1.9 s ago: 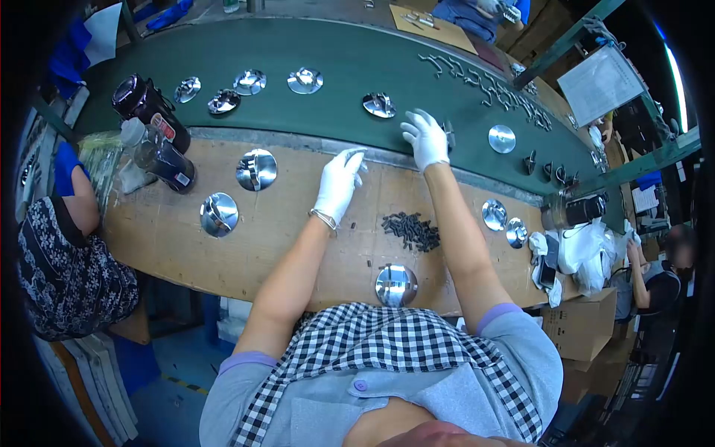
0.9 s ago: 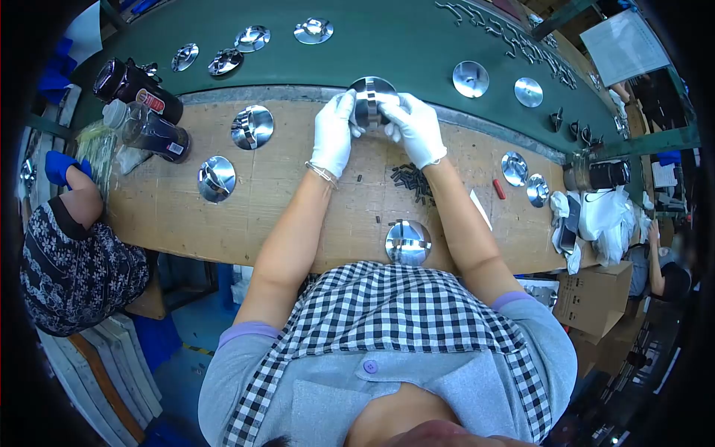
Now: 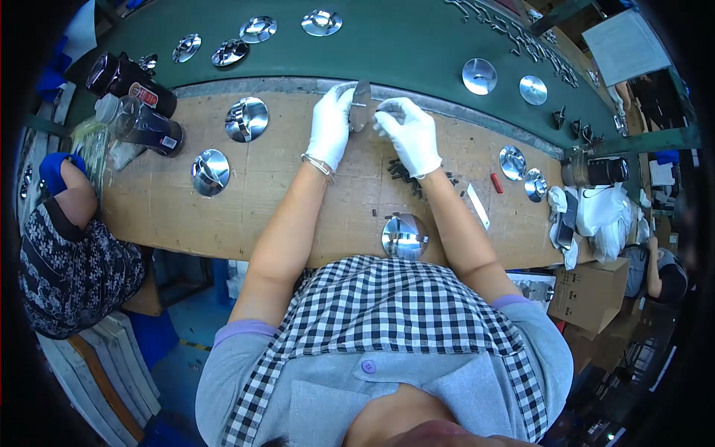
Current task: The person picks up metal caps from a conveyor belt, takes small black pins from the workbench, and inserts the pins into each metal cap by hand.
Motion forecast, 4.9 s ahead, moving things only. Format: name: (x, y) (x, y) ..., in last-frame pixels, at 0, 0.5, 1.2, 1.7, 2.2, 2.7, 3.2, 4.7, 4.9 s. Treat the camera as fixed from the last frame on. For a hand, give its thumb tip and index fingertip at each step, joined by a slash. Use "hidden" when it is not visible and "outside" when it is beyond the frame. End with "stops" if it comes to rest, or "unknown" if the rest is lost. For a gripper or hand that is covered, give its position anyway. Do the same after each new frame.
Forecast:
round shiny metal cap: (360, 106) (365, 104) (370, 101) (482, 50) stops
round shiny metal cap: (322, 22) (322, 22) (322, 22) (322, 22) (319, 75) (376, 103) (376, 105) (387, 116) (377, 96)
left hand: (352, 89)/(359, 85) (359, 94)/(363, 87) (358, 96)/(366, 89) (347, 89)/(351, 82) (338, 79)/(338, 77) (347, 84)/(367, 95) (349, 85)/(367, 95) (366, 102)/(378, 99) (371, 103)/(376, 98)
right hand: (378, 117)/(379, 112) (376, 113)/(373, 106) (390, 99)/(387, 94) (367, 37)/(373, 26) (349, 68)/(352, 75) (388, 99)/(382, 97) (468, 80)/(458, 56) (391, 124)/(387, 114) (390, 123)/(386, 114)

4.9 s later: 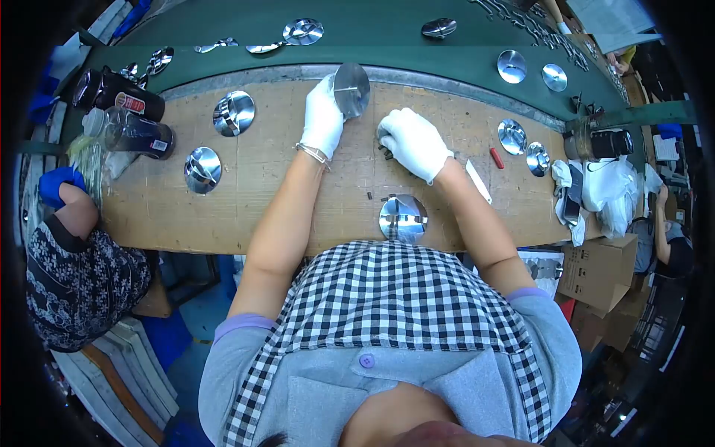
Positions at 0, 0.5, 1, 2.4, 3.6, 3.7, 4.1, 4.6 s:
round shiny metal cap: (351, 91) (363, 109) (468, 38) stops
round shiny metal cap: (303, 31) (303, 31) (303, 31) (361, 102) (358, 129) (364, 117) (361, 107) (361, 107)
left hand: (356, 99)/(362, 93) (362, 105)/(370, 94) (330, 88)/(328, 81) (339, 87)/(350, 89) (365, 100)/(362, 96) (363, 99)/(360, 96) (343, 99)/(356, 94) (348, 94)/(362, 91)
right hand: (377, 116)/(373, 107) (397, 100)/(403, 87) (360, 36)/(356, 27) (373, 114)/(370, 109) (391, 128)/(383, 125) (388, 131)/(380, 124) (392, 148)/(386, 139) (376, 115)/(372, 105)

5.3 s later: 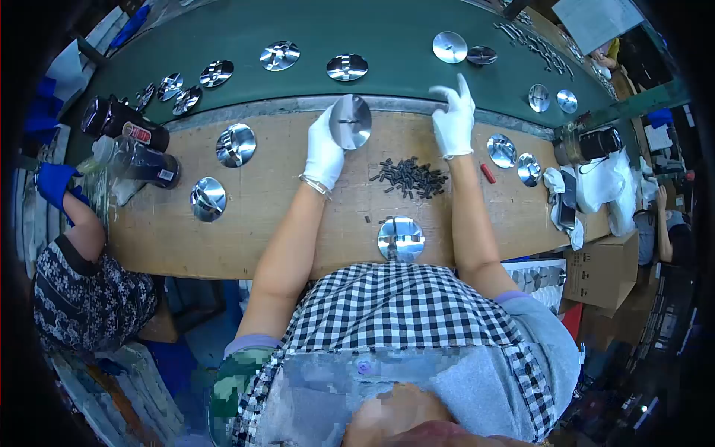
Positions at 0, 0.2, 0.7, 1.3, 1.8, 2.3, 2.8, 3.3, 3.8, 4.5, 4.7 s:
round shiny metal cap: (351, 122) (354, 119) (404, 118) (503, 63) (518, 58) stops
round shiny metal cap: (502, 151) (502, 151) (502, 151) (507, 135) (458, 114) (462, 123) (458, 132) (453, 134) (449, 137) (446, 136) (452, 134)
left hand: (346, 117)/(353, 102) (343, 115)/(350, 104) (362, 107)/(368, 99) (459, 73)/(450, 59) (452, 102)/(447, 112) (456, 105)/(455, 111) (457, 131)/(452, 123) (449, 123)/(445, 117) (417, 105)/(424, 110) (441, 115)/(441, 120) (441, 118)/(443, 120)
right hand: (438, 104)/(437, 88) (465, 77)/(474, 43) (525, 116)/(534, 107) (508, 146)/(508, 144) (483, 113)/(477, 109) (473, 125)/(465, 118) (468, 133)/(458, 130) (463, 132)/(450, 131) (460, 134)/(450, 135) (454, 133)/(443, 135) (457, 129)/(447, 128)

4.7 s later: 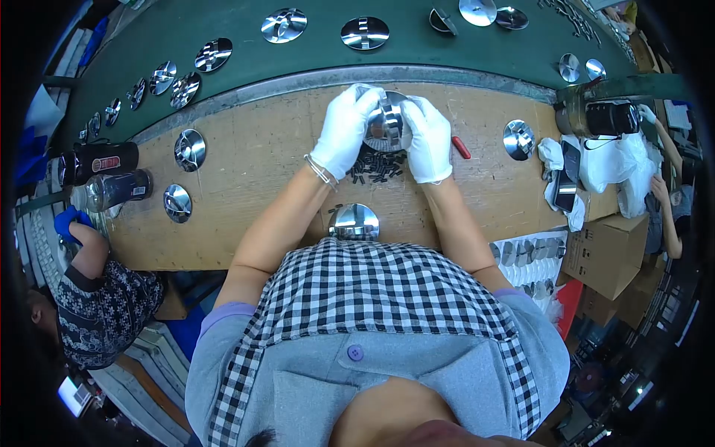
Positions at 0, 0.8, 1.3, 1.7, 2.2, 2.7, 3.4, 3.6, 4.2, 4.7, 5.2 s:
round shiny metal cap: (385, 121) (366, 99) (373, 106) (376, 103) (394, 85) outside stops
round shiny metal cap: (364, 34) (364, 34) (364, 34) (364, 34) (364, 34) (403, 28) (378, 70) (359, 91) (352, 92) (363, 88) (380, 79)
left hand: (381, 95)/(387, 96) (356, 88)/(371, 84) (360, 95)/(371, 86) (365, 92)/(372, 82) (377, 79)/(379, 61) (358, 70)/(360, 65) (347, 58)/(348, 55) (362, 75)/(357, 63) (349, 80)/(359, 72) (360, 77)/(362, 69) (363, 73)/(369, 63)
right hand: (406, 105)/(396, 103) (407, 141)/(405, 133) (397, 121)/(397, 116) (388, 114)/(386, 102) (417, 75)/(414, 78) (402, 29)/(415, 28) (393, 65)/(390, 70) (381, 93)/(376, 97) (381, 110)/(380, 100) (378, 98)/(377, 89) (398, 86)/(393, 91)

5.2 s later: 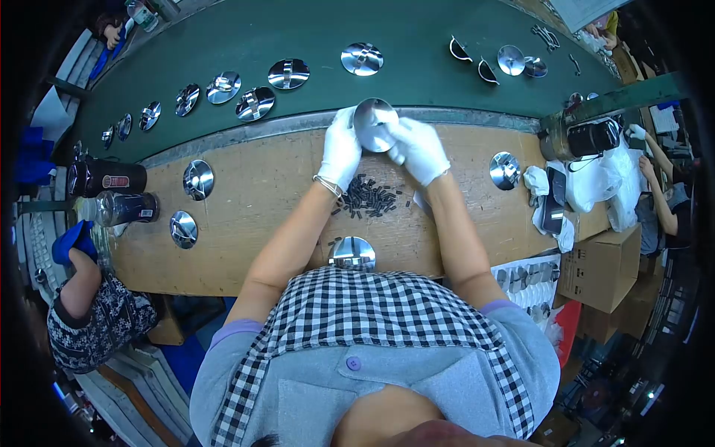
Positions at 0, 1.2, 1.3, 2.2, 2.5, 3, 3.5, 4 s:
round shiny metal cap: (375, 124) (426, 77) stops
round shiny metal cap: (361, 58) (354, 122) (348, 139) (346, 142) (351, 143) (370, 99) (402, 49) (402, 49)
round shiny metal cap: (288, 74) (288, 74) (288, 74) (288, 74) (288, 74) (288, 74) (308, 79) (323, 148)
left hand: (361, 115)/(366, 106) (332, 110)/(328, 105) (344, 120)/(335, 111) (342, 126)/(349, 120) (345, 128)/(348, 120) (335, 119)/(338, 114) (313, 119)/(319, 115) (312, 115)/(323, 115)
right hand: (391, 128)/(387, 132) (368, 117)/(365, 118) (360, 132)/(355, 132) (364, 147)/(362, 137) (363, 148)/(361, 138) (391, 102)/(388, 105) (331, 82)/(335, 68) (355, 125)/(353, 120)

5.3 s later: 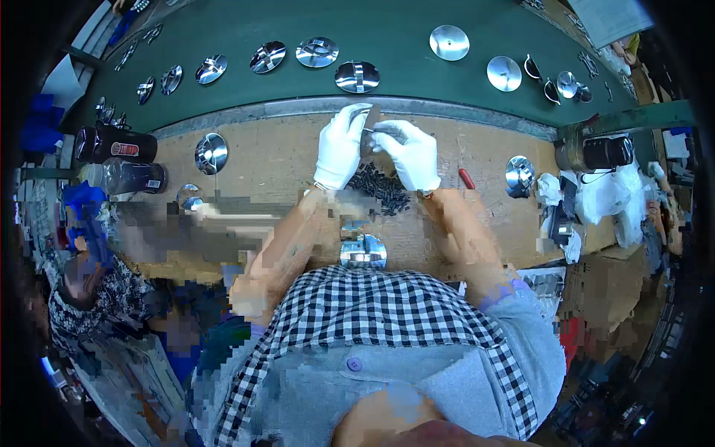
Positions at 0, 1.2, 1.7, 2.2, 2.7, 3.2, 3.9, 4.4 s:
round shiny metal cap: (369, 127) (431, 40) stops
round shiny metal cap: (357, 76) (352, 86) (358, 107) (361, 118) (361, 110) (339, 116) (354, 123) (362, 121)
left hand: (362, 118)/(365, 108) (342, 95)/(343, 94) (338, 91)/(356, 95) (338, 95)/(356, 100) (342, 95)/(339, 97) (330, 109)/(338, 102) (344, 110)/(349, 103) (351, 114)/(352, 104)
right hand: (378, 137)/(377, 127) (357, 90)/(362, 90) (377, 112)/(381, 100) (375, 103)/(368, 111) (377, 119)/(370, 112) (365, 168)/(364, 164) (369, 129)/(365, 119) (370, 134)/(370, 116)

